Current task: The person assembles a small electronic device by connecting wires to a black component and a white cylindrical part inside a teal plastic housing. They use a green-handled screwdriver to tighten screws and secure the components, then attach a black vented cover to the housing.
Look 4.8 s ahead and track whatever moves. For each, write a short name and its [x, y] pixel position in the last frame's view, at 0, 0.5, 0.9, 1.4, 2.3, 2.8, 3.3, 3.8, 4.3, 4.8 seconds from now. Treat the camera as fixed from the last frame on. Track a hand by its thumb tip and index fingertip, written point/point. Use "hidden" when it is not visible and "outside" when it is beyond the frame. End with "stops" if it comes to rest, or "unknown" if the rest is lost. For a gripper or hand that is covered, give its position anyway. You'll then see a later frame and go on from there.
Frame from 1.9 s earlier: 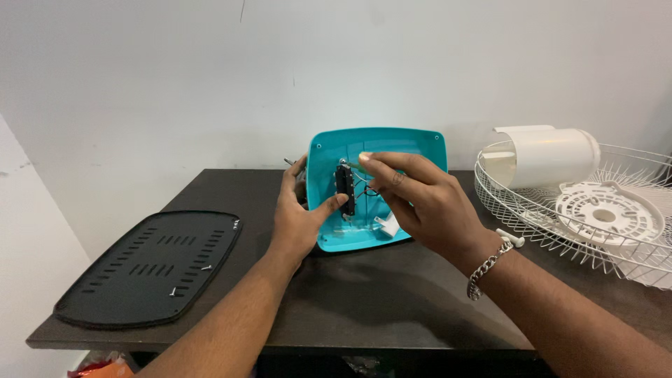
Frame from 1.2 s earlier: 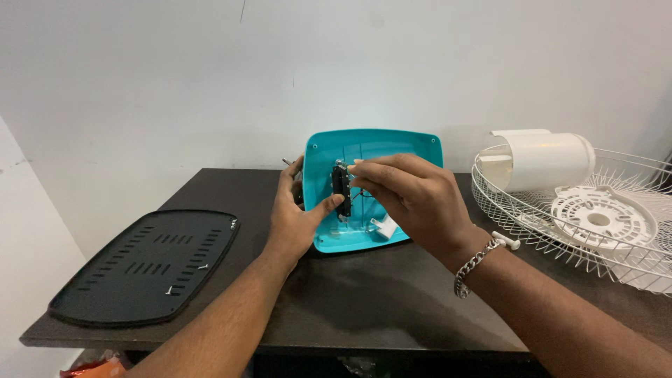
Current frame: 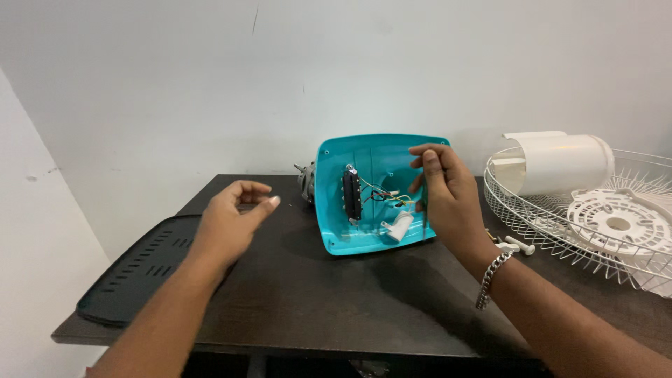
green-handled screwdriver: [425, 195] [391, 227] [393, 229] [393, 224] [388, 228] [383, 232] [385, 227] [381, 226] stops
left hand: [276, 202]/[268, 199] [222, 275]/[228, 263] [224, 272]/[228, 262] [341, 229]/[337, 221] [343, 212]/[309, 176] [348, 222]/[327, 193] stops
right hand: [426, 155]/[411, 155] [370, 226]/[372, 223] [374, 233]/[379, 232] [369, 229]/[363, 226] [372, 237]/[367, 231] [369, 240]/[365, 230] [366, 236]/[366, 235] [364, 232]/[363, 233] [362, 234]/[362, 229] [358, 239]/[359, 229]

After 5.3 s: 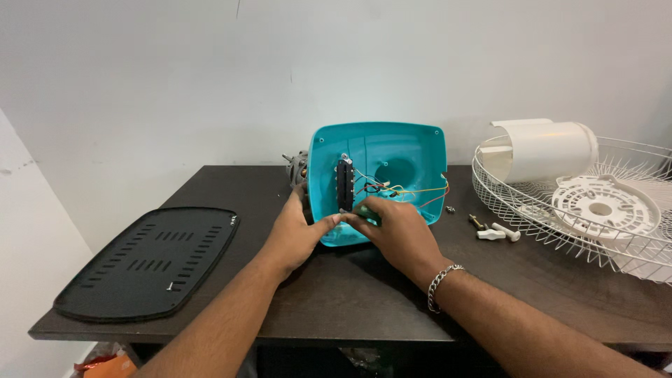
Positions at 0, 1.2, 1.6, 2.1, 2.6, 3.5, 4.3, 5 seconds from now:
green-handled screwdriver: [366, 213] [365, 217] [366, 215] [367, 219] [367, 218] [360, 219] [358, 219] [349, 214]
left hand: [338, 217]/[318, 184] [340, 221]/[320, 185] [340, 219]/[320, 186] [341, 221]/[319, 184] [341, 221]/[321, 184] [341, 220]/[325, 187] [332, 212]/[327, 183] [324, 206]/[329, 193]

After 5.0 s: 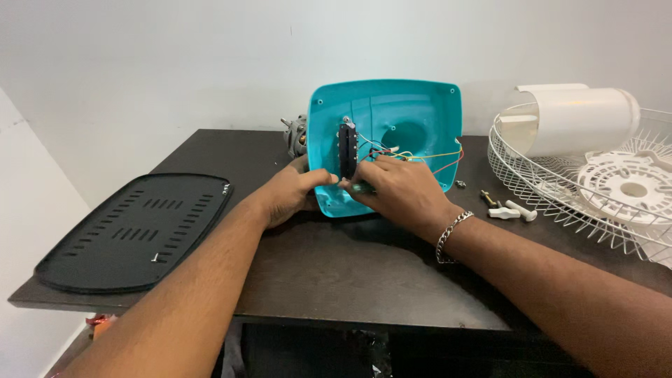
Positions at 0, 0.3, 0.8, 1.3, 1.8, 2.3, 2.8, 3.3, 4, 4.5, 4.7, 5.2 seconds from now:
green-handled screwdriver: [360, 188] [363, 189] [401, 170] [387, 204] [391, 200] [393, 206] [388, 204] [386, 206] [378, 198] [364, 192] stops
small silver screw: [344, 182] [345, 182] [353, 180] [353, 180] [353, 180] [353, 180] [355, 181] [358, 181] [361, 184] [357, 185] stops
left hand: [334, 179]/[338, 166] [336, 180]/[335, 161] [351, 187]/[339, 156] [347, 188]/[334, 146] [358, 195]/[310, 123] [362, 192]/[348, 164] [360, 193]/[346, 175] [358, 191]/[347, 178] [361, 192]/[357, 181] [356, 191]/[355, 180] stops
right hand: [347, 193]/[366, 182] [353, 198]/[360, 179] [418, 140]/[404, 151] [377, 214]/[384, 199] [377, 205]/[388, 196] [374, 210]/[392, 201] [371, 208]/[392, 200] [366, 212]/[382, 203] [369, 205]/[369, 185] [380, 224]/[354, 197] [376, 227]/[352, 211] [381, 227]/[355, 214]

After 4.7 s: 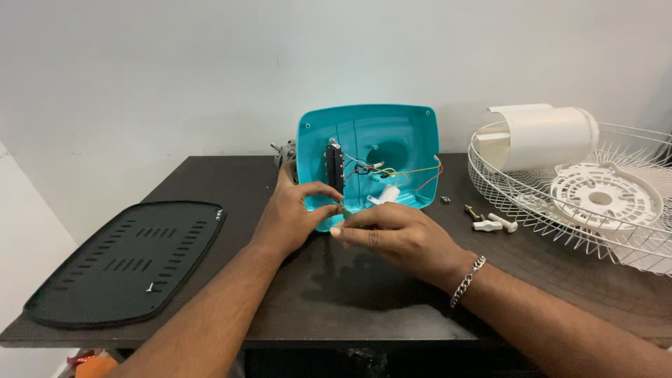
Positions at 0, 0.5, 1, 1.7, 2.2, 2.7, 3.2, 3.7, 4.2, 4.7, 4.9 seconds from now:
left hand: [340, 212]/[337, 199] [340, 211]/[332, 197] [341, 211]/[337, 196] [340, 210]/[333, 181] [337, 209]/[328, 186] [336, 209]/[326, 188] stops
right hand: [357, 245]/[332, 231] [362, 245]/[336, 233] [357, 245]/[337, 233] [359, 240]/[341, 220] [357, 240]/[336, 221] [364, 244]/[336, 222] [366, 240]/[338, 222] [357, 244]/[335, 223] [355, 246]/[336, 236] [363, 239]/[339, 230] [353, 247]/[336, 237]

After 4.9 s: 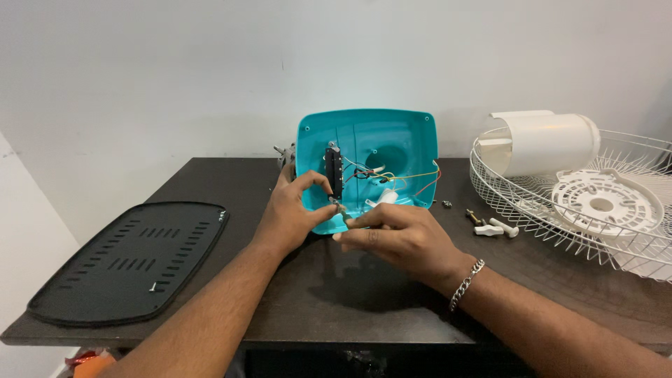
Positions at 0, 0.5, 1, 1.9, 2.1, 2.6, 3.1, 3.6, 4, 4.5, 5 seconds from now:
green-handled screwdriver: [346, 216] [344, 209] [342, 209] [348, 211] [348, 213] [346, 213] [345, 212] [343, 212] [359, 209] [344, 212] [341, 216]
right hand: [355, 248]/[339, 238] [368, 240]/[344, 217] [362, 237]/[346, 222] [369, 238]/[354, 226] [364, 243]/[349, 228] [366, 244]/[341, 229] [354, 245]/[339, 224] [354, 248]/[342, 232] [366, 232]/[363, 223] [367, 242]/[336, 228] [348, 249]/[343, 235]

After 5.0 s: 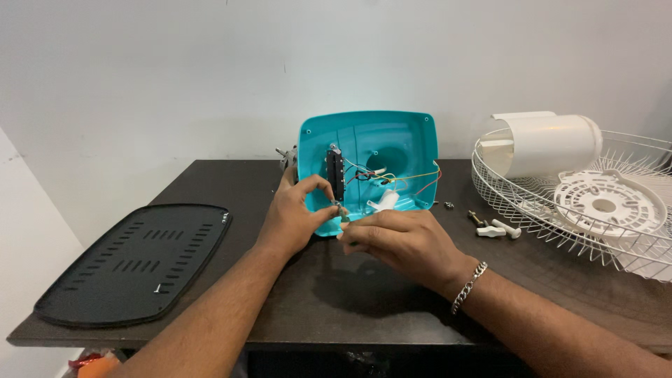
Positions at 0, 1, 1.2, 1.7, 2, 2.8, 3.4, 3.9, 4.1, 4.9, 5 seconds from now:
green-handled screwdriver: [344, 217] [343, 209] [346, 209] [344, 211] [350, 213] [375, 206] [377, 204] [381, 174] [402, 164] [435, 170] [437, 177]
small silver screw: [158, 289] [158, 289] [158, 289] [158, 289] [158, 289] [161, 290] [254, 228] [345, 166] [366, 158] hidden hidden
left hand: [341, 212]/[329, 197] [340, 212]/[328, 199] [339, 211]/[328, 199] [338, 212]/[323, 201] [342, 217]/[331, 195] [175, 294]/[170, 278] [177, 269]/[169, 256] [341, 158]/[325, 158] [367, 148]/[349, 143] [351, 174]/[345, 150] [352, 190]/[342, 149]
right hand: [352, 251]/[346, 237] [361, 248]/[346, 223] [368, 238]/[344, 222] [355, 240]/[355, 227] [358, 241]/[355, 219] [364, 209]/[354, 207] [356, 217]/[358, 215] [352, 178]/[345, 169] [371, 164]/[368, 153] [407, 169]/[404, 166] [409, 174]/[406, 168]

